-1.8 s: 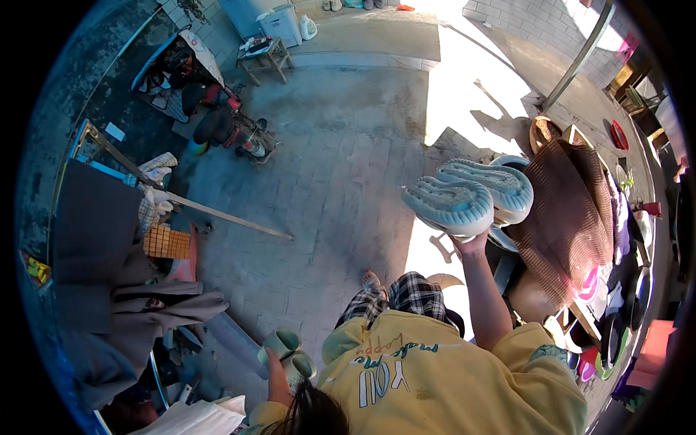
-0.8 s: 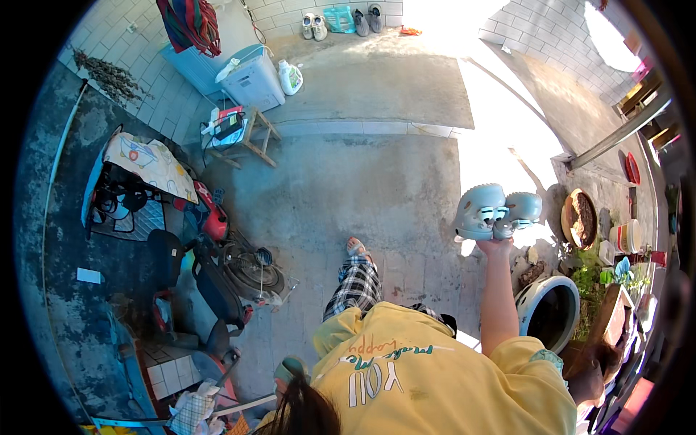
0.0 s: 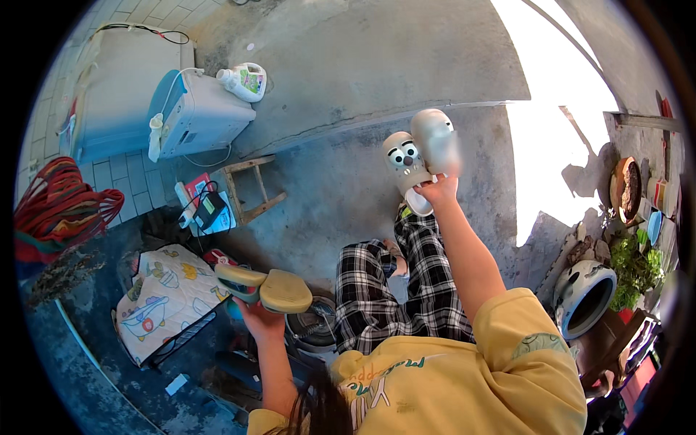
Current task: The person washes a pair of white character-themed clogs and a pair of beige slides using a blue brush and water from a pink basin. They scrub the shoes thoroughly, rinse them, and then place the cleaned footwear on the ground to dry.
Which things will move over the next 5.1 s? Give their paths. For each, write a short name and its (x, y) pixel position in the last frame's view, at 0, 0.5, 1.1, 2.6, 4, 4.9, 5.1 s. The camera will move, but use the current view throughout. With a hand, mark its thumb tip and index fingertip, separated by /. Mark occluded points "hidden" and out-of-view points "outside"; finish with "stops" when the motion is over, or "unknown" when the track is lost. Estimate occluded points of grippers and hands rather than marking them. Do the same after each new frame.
white cartoon-face clog: (406, 164) (352, 118) (357, 121) (374, 122) (378, 126) hidden hidden
white cartoon-face clog: (437, 140) (380, 126) (385, 128) (403, 126) (403, 126) hidden hidden
beige slide sandal: (239, 282) (252, 215) (230, 242) (225, 227) (296, 191) hidden hidden
beige slide sandal: (285, 291) (287, 228) (270, 267) (262, 259) (309, 234) outside hidden
left hand: (234, 298)/(254, 278) (266, 221)/(281, 222) (352, 194)/(344, 191) (350, 191)/(344, 185) (285, 202)/(303, 200) outside unknown
right hand: (458, 163)/(434, 160) (393, 145)/(376, 142) (393, 148)/(381, 147) (377, 154)/(376, 161) (551, 242)/(546, 238) (609, 184)/(606, 183) (642, 75)/(637, 73)

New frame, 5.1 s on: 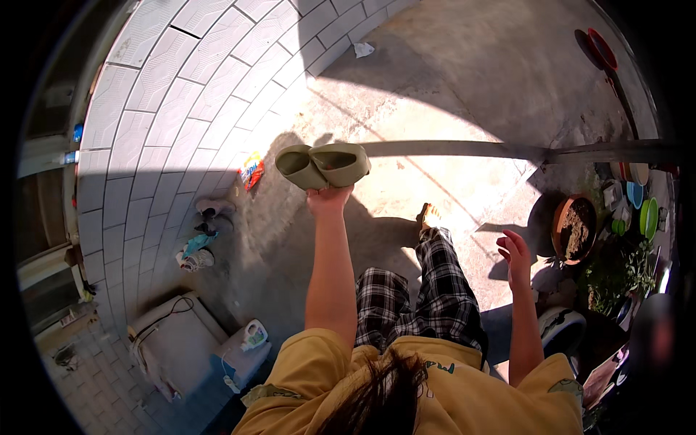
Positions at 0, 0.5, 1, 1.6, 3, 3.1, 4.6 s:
beige slide sandal: (299, 167) (288, 101) (294, 89) (297, 94) (295, 95) (295, 95) hidden
beige slide sandal: (340, 164) (313, 90) (306, 81) (309, 82) (309, 82) (309, 82) hidden
left hand: (308, 186)/(317, 168) (299, 109)/(303, 102) (301, 97)/(303, 89) (298, 110)/(298, 106) (323, 134)/(324, 136) (318, 144)/(319, 145) (536, 334)/(533, 331)
right hand: (507, 243)/(503, 236) (518, 231)/(517, 230) (477, 189)/(476, 195) (423, 155)/(422, 162) (433, 166)/(434, 169) (433, 166)/(434, 169) (350, 383)/(348, 376)

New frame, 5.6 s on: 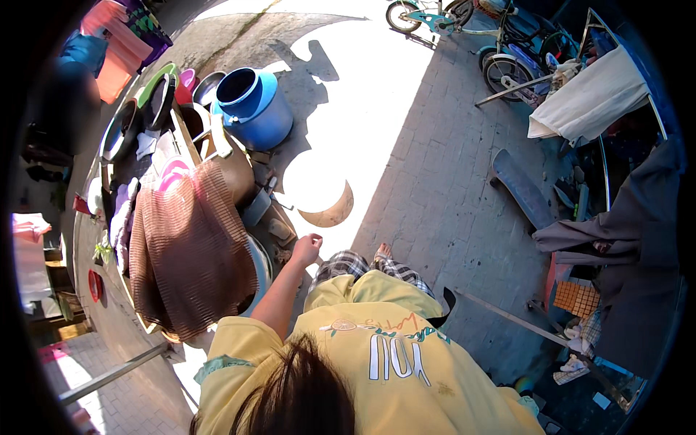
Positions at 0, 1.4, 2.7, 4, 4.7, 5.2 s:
gray perforated clog: hidden (160, 78) (160, 78) (156, 88) (171, 93) (171, 82)
left hand: (322, 240)/(320, 239) (305, 118)/(307, 121) (243, 41)/(243, 45) (178, 87)/(182, 91) (177, 91)/(180, 92) (170, 95)/(174, 102)
right hand: (461, 334)/(457, 335) outside (201, 48)/(201, 51) (148, 89)/(150, 90) (154, 103)/(149, 109) (158, 95)/(161, 101)

